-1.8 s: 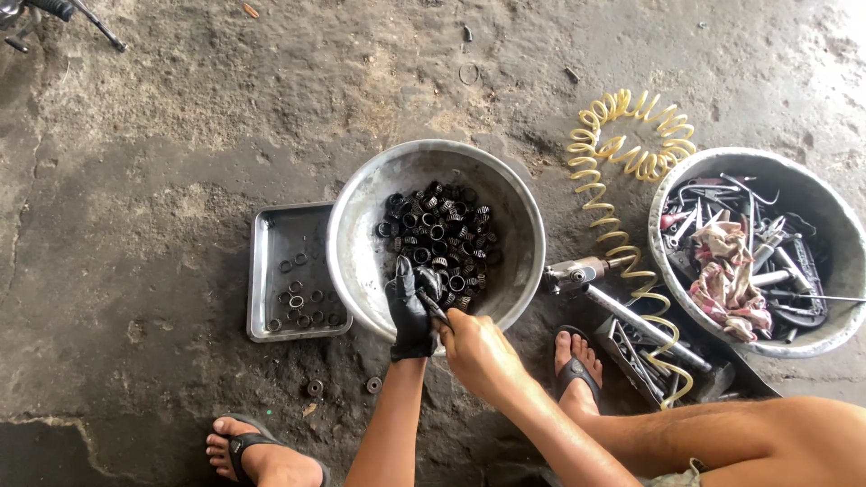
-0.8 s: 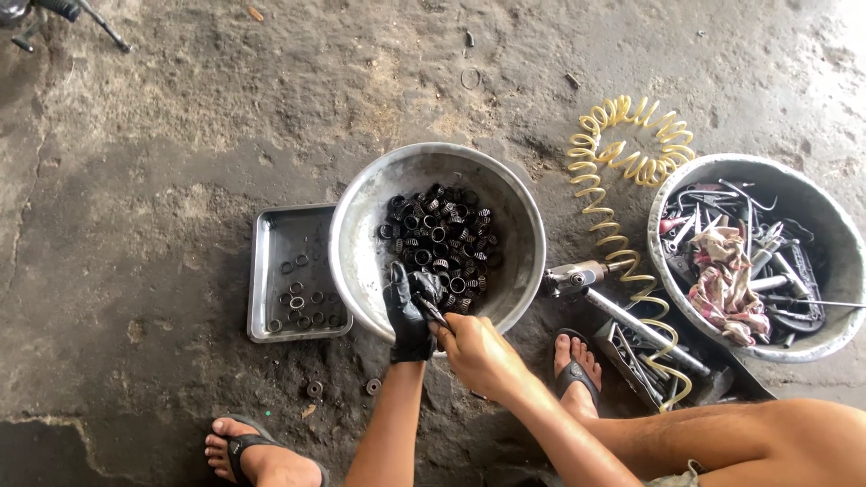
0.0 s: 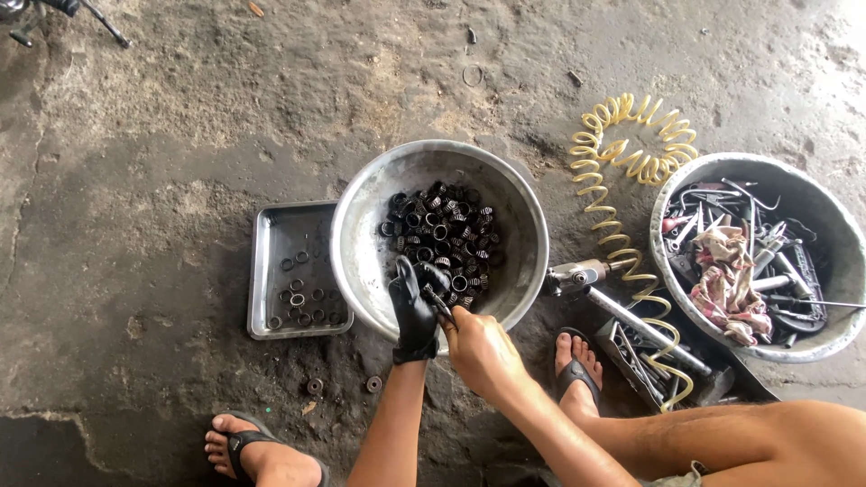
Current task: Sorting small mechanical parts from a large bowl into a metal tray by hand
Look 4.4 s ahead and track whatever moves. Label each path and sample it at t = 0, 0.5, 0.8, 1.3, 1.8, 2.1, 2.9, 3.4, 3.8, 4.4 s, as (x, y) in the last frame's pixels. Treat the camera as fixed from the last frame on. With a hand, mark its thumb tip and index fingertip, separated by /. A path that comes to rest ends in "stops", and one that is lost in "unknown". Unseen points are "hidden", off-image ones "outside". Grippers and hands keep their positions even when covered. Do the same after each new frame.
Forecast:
left hand: (415, 280)/(411, 263) (414, 263)/(434, 290) (399, 268)/(419, 278) (406, 267)/(432, 290) (413, 274)/(413, 258) (407, 262)/(426, 276) (406, 265)/(429, 290) (401, 266)/(427, 294) (412, 273)/(421, 279) (409, 266)/(432, 278)
right hand: (445, 323)/(459, 338) (446, 329)/(452, 352) (439, 325)/(450, 350) (439, 325)/(450, 354) (446, 324)/(457, 342) (443, 324)/(455, 343) (441, 328)/(449, 353) (434, 326)/(444, 354) (444, 322)/(455, 340) (445, 325)/(454, 337)

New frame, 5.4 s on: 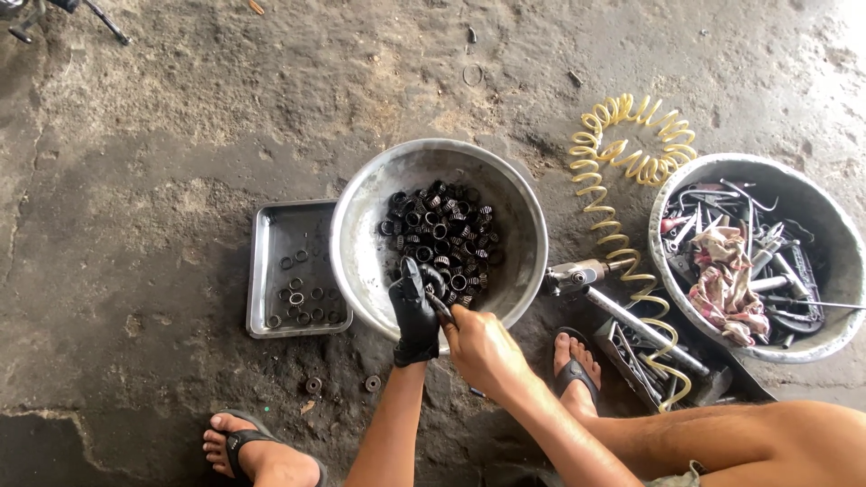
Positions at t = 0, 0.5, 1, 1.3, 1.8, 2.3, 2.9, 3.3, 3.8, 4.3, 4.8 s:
right hand: (446, 325)/(456, 337) (448, 319)/(452, 329) (444, 325)/(447, 340) (441, 328)/(446, 350) (445, 329)/(456, 342) (443, 328)/(452, 345) (447, 330)/(449, 352) (437, 329)/(441, 354) (440, 327)/(447, 357) (443, 325)/(453, 341) (443, 326)/(451, 344)

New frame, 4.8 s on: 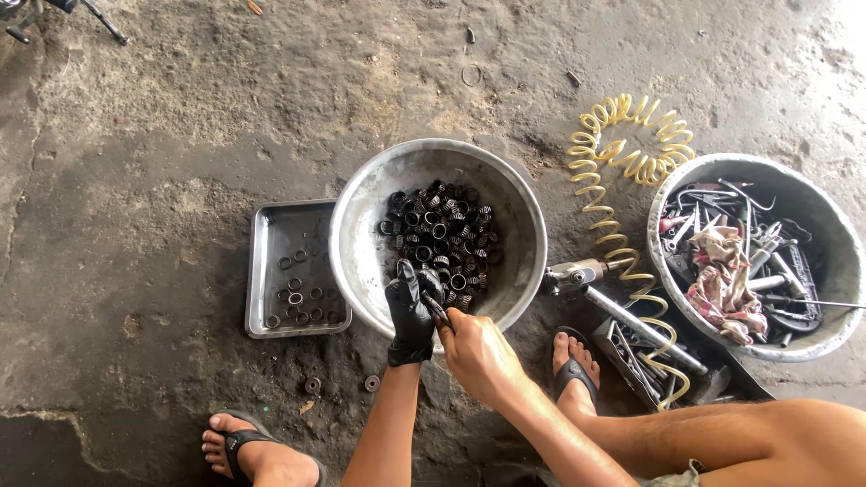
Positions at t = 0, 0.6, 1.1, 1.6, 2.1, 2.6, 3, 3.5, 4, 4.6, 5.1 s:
small dark needle bearing: (424, 294) (418, 300) (427, 297) (424, 294) (419, 296) (427, 302) (424, 292) (429, 299) (428, 289) (434, 287) (435, 280)
left hand: (407, 267)/(432, 295) (396, 279)/(418, 293) (416, 276)/(429, 293) (406, 263)/(427, 287) (402, 270)/(420, 283) (405, 268)/(429, 291) (406, 268)/(429, 289) (416, 281)/(417, 279) (404, 267)/(428, 270) (413, 275)/(416, 258) (413, 272)/(419, 252)

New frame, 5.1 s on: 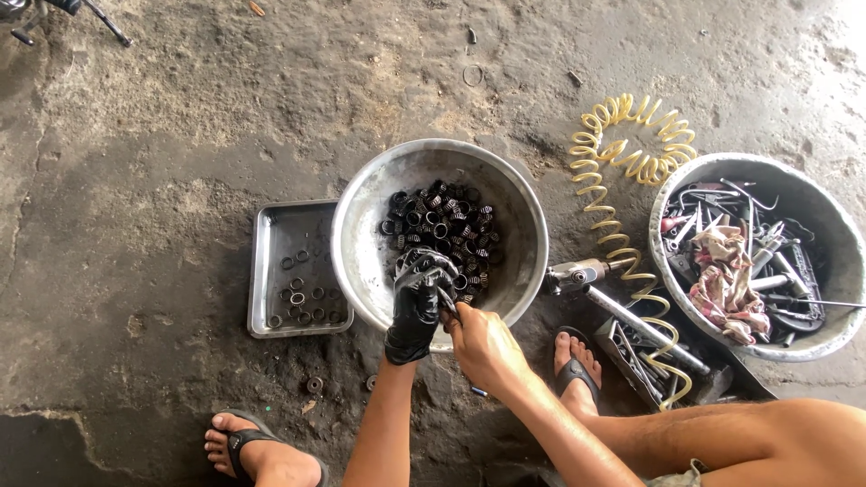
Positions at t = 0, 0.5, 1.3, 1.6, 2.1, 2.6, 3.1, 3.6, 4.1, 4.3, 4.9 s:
metal pliers: (448, 303) (457, 287) (455, 288) (455, 288) (478, 280) (494, 266) (478, 273) (451, 287) (451, 294) (450, 296) (441, 309)
small dark needle bearing: (436, 281) (416, 272) (435, 271) (432, 273) (298, 287) hidden hidden hidden hidden hidden hidden
small ribbed needle bearing: hidden hidden hidden hidden hidden hidden (416, 255) (435, 272) (435, 281) (433, 280) (426, 289)
left hand: (413, 274)/(419, 254) (412, 252)/(407, 242) (446, 282)/(438, 269) (443, 281)/(426, 257) (317, 258)/(302, 254) (411, 243)/(399, 234) (427, 264)/(422, 258) (429, 269)/(431, 257) (433, 277)/(441, 263) (412, 270)/(409, 247) (411, 258)/(439, 276)
right hand: (449, 321)/(454, 336) (452, 299)/(459, 321) (451, 299)/(461, 320) (451, 298)/(461, 320) (465, 287)/(467, 311) (486, 272)/(474, 291) (470, 288)/(463, 289) (453, 302)/(455, 313) (452, 309)/(460, 315) (450, 312)/(456, 324) (441, 323)/(447, 331)

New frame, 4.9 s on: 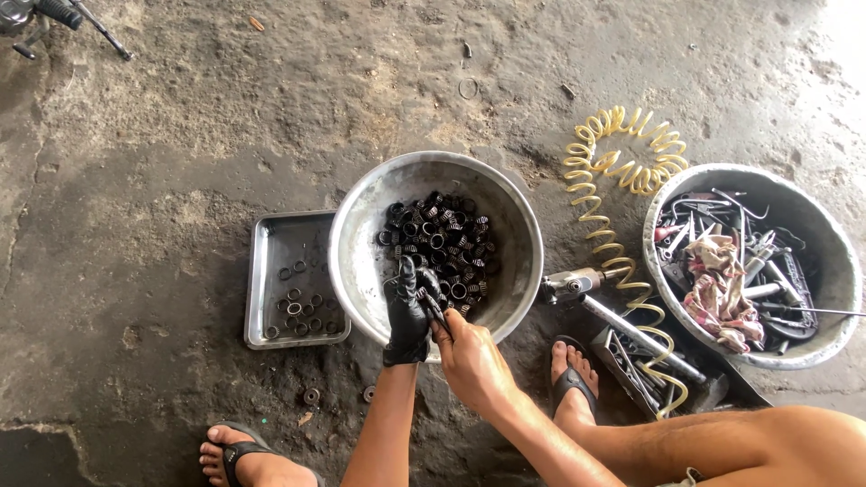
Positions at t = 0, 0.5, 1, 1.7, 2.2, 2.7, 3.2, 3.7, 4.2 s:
left hand: (407, 264)/(436, 283) (388, 271)/(409, 286) (374, 273)/(393, 289) (380, 278)/(396, 294) (383, 281)/(396, 297) (392, 292)/(402, 308) (399, 294)/(405, 310) (403, 294)/(406, 310) (422, 284)/(424, 306)
right hand: (438, 329)/(443, 337) (443, 338)/(449, 358) (432, 332)/(445, 343) (431, 332)/(440, 356) (435, 332)/(443, 359) (426, 333)/(435, 362) (433, 338)/(442, 357) (437, 341)/(441, 363) (435, 337)/(450, 354)

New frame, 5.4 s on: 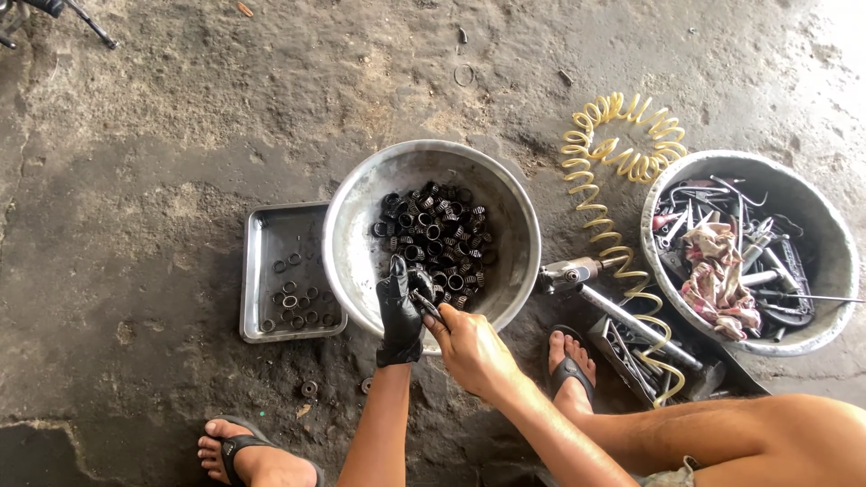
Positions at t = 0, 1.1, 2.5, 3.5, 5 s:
metal pliers: (430, 310) (433, 321) (435, 310) (433, 321) (478, 310)
small ribbed needle bearing: (414, 295) (420, 304) (415, 295) (418, 305) (428, 265)
left hand: (397, 267)/(420, 289) (394, 274)/(415, 297) (402, 263)/(414, 276) (392, 258)/(398, 262) (429, 266)/(430, 252)
right hand: (431, 321)/(443, 336) (432, 331)/(441, 357) (430, 324)/(442, 349) (430, 332)/(450, 364) (494, 327)/(497, 325)

